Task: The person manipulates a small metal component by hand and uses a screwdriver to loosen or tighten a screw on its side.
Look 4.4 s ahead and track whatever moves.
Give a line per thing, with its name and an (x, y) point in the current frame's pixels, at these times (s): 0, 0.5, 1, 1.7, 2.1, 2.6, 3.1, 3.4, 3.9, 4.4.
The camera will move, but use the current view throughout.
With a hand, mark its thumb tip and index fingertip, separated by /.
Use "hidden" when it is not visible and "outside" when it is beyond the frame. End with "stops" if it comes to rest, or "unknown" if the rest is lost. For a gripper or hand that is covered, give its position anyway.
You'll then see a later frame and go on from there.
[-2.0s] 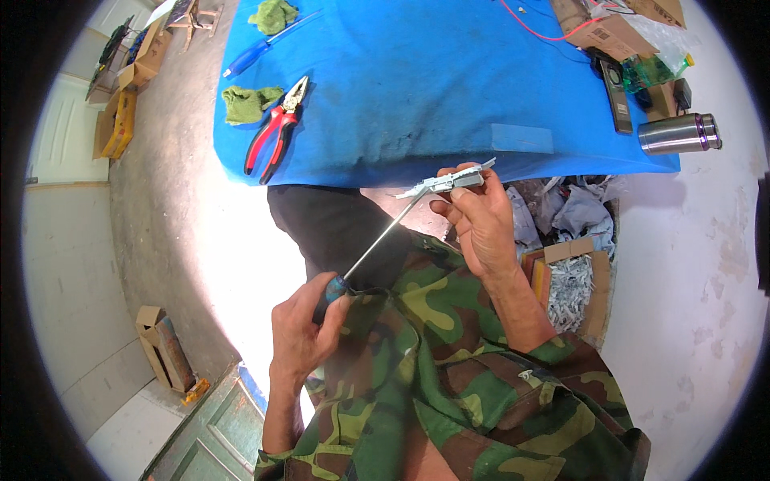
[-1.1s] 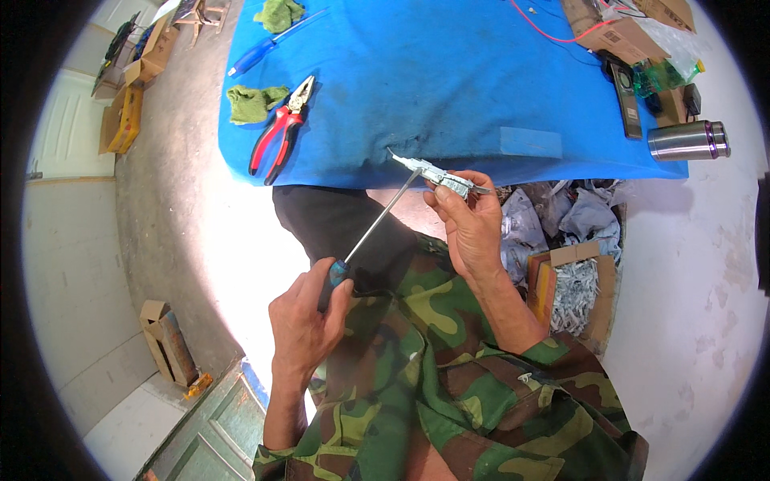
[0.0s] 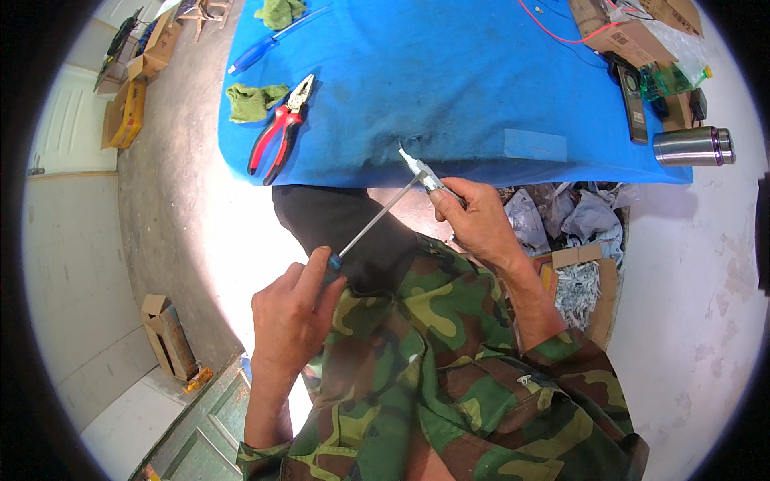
teal-handled screwdriver: (349, 247) (355, 247) (351, 246) (353, 242) (355, 249) (365, 260) (372, 251) (362, 255) (371, 257) (362, 225)
left hand: (334, 282)/(326, 254) (350, 283)/(338, 264) (346, 275)/(336, 258) (343, 272)/(335, 257) (348, 278)/(333, 260) (351, 297)/(342, 260) (343, 306)/(353, 270) (339, 296)/(339, 268) (354, 300)/(351, 274) (333, 266)/(338, 234)
right hand: (436, 195)/(432, 195) (438, 190)/(435, 190) (437, 194)/(436, 193) (437, 193)/(436, 216) (438, 196)/(434, 201) (436, 198)/(439, 188) (434, 198)/(444, 188) (431, 197)/(438, 187) (435, 201)/(447, 190) (437, 197)/(456, 193)

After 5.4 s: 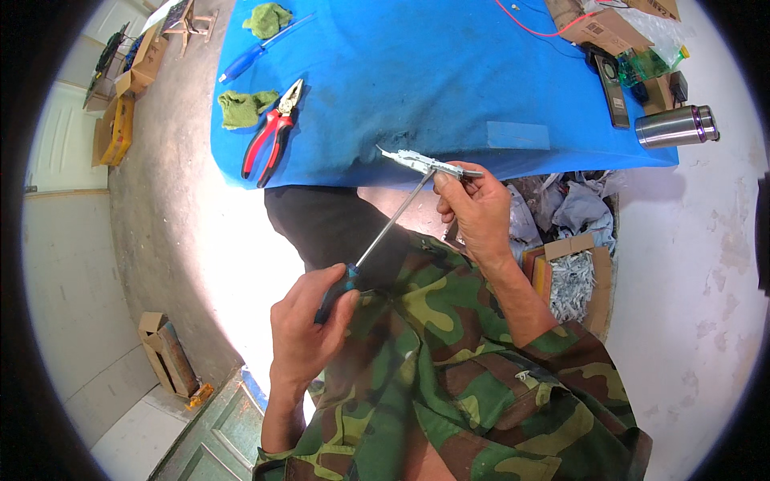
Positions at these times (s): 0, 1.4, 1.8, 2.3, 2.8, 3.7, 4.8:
teal-handled screwdriver: (365, 255) (326, 237) (365, 266) (388, 275) (387, 267) (348, 263) (365, 274)
small metal component with gray body: (442, 168) (446, 177) (449, 166) (446, 164) (447, 167) (439, 174) (443, 191)
left hand: (351, 294)/(339, 268) (293, 274)/(294, 236) (347, 313)/(339, 280) (384, 323)/(368, 286) (381, 314)/(367, 279) (329, 299)/(328, 270) (347, 309)/(343, 283)
right hand: (439, 177)/(441, 169) (444, 192)/(447, 177) (443, 171)/(442, 156) (440, 169)/(439, 141) (440, 176)/(442, 150) (449, 167)/(422, 161) (448, 184)/(434, 171)

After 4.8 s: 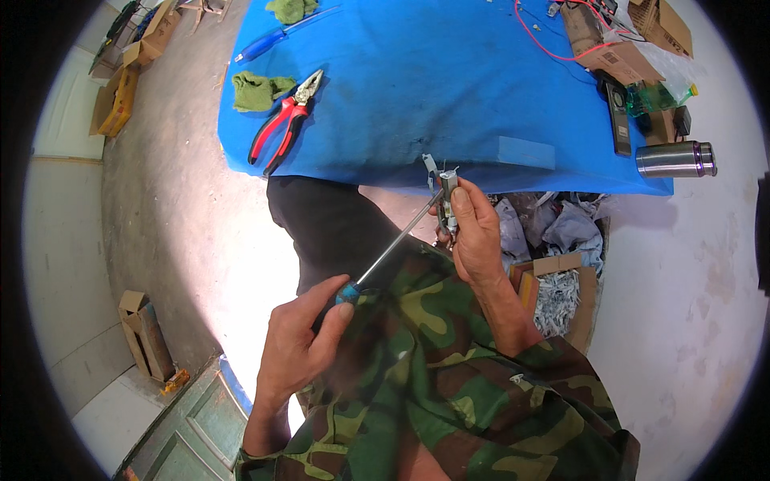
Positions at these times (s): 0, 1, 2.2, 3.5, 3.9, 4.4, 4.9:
teal-handled screwdriver: (367, 274) (377, 260) (356, 230) (358, 240) (363, 238) (351, 222) (346, 212)
small metal component with gray body: (449, 198) (442, 184) (446, 180) stops
thin metal bracket frame: (434, 182) (424, 169) stops
tiny metal end cap: (449, 174) (436, 165) (439, 162) (439, 160) (439, 162) (441, 160) (442, 157)
left hand: (346, 308)/(343, 281) (358, 291)/(356, 269) (340, 248)/(339, 236) (339, 274)/(336, 248) (345, 273)/(339, 244) (341, 246)/(335, 230) (332, 233)/(328, 221)
right hand: (456, 192)/(442, 178) (438, 195)/(443, 181) (451, 184)/(439, 190) (440, 189)/(441, 180) (437, 191)/(446, 179) (442, 192)/(443, 188) (451, 182)/(439, 193)

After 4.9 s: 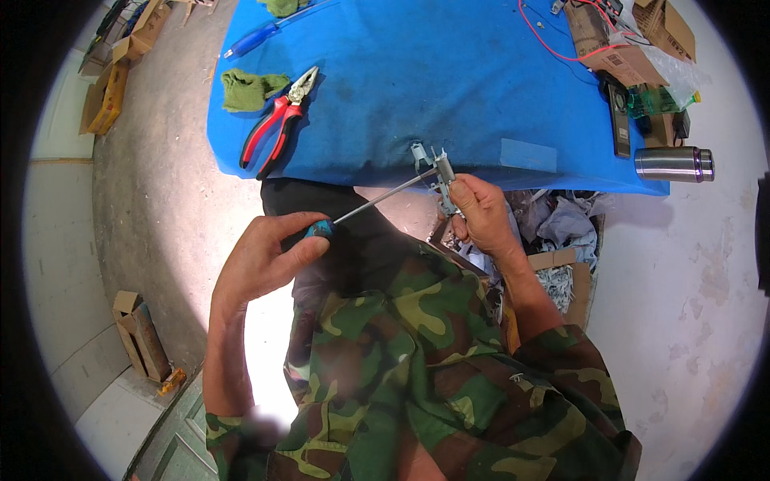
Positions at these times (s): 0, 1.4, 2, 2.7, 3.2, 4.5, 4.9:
teal-handled screwdriver: (344, 218) (352, 89) stops
small metal component with gray body: (446, 177) (450, 194) (433, 208) (431, 222) (439, 223) (462, 219) (451, 237)
thin metal bracket frame: (427, 172) (440, 184) (421, 189) (387, 194) (380, 196) hidden hidden
tiny metal end cap: (442, 158) (462, 173) (443, 189) (448, 202) (453, 208) (457, 209) (446, 229)
left hand: (330, 240)/(325, 226) (335, 132)/(324, 101) (409, 221)/(407, 203) (377, 213)/(379, 203) (368, 221)/(370, 209) (432, 240)/(427, 210) (399, 254)/(396, 233)
right hand: (451, 184)/(438, 194) (452, 205)/(438, 188) (430, 220)/(422, 196) (437, 221)/(425, 195) (450, 227)/(429, 196) (452, 224)/(451, 207) (437, 244)/(442, 219)

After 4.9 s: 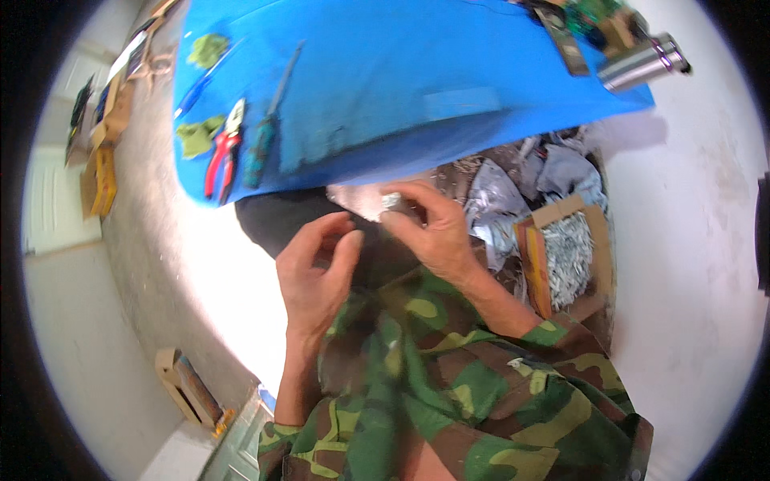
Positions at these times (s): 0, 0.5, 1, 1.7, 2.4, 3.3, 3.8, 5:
small metal component with gray body: (399, 207) (359, 227) (360, 237) (354, 238) (362, 239) (357, 244) (353, 253) (347, 258)
tiny metal end cap: (391, 201) (351, 225) (339, 236) (342, 235) (339, 236) (337, 243) hidden hidden
left hand: (350, 237)/(343, 218) (337, 256)/(324, 237) (326, 246)/(314, 228) (320, 235)/(315, 228) (329, 248)/(326, 241) (327, 264)/(325, 247) (329, 265)/(327, 258) (323, 269)/(321, 263)
right hand: (386, 218)/(385, 192) (355, 245)/(343, 216) (350, 244)/(338, 223) (345, 252)/(340, 229) (352, 244)/(340, 224) (354, 249)/(339, 230) (353, 257)/(337, 242) (345, 264)/(333, 250)

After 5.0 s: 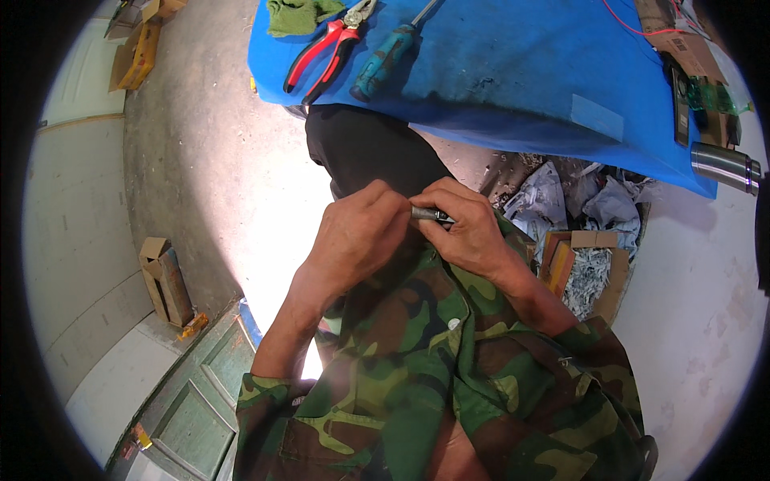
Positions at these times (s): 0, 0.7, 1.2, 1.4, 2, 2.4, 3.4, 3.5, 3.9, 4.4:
small metal component with gray body: (431, 215) (431, 214) (433, 209) (431, 210) (438, 205) (442, 207) (458, 206) (453, 207) (443, 213) (431, 217)
left hand: (398, 217)/(400, 211) (406, 209)/(401, 208) (405, 208)/(400, 206) (403, 209)/(399, 206) (394, 211)/(391, 210) (405, 217)/(404, 214) (335, 220)/(332, 208) (305, 215)/(299, 200) (396, 219)/(392, 206) (400, 212)/(402, 210)
right hand: (423, 220)/(418, 201) (422, 216)/(421, 200) (423, 212)/(423, 195) (423, 212)/(422, 195) (422, 206)/(428, 190) (428, 204)/(433, 188) (446, 213)/(449, 187) (441, 213)/(445, 187) (430, 219)/(435, 191) (425, 222)/(423, 198)

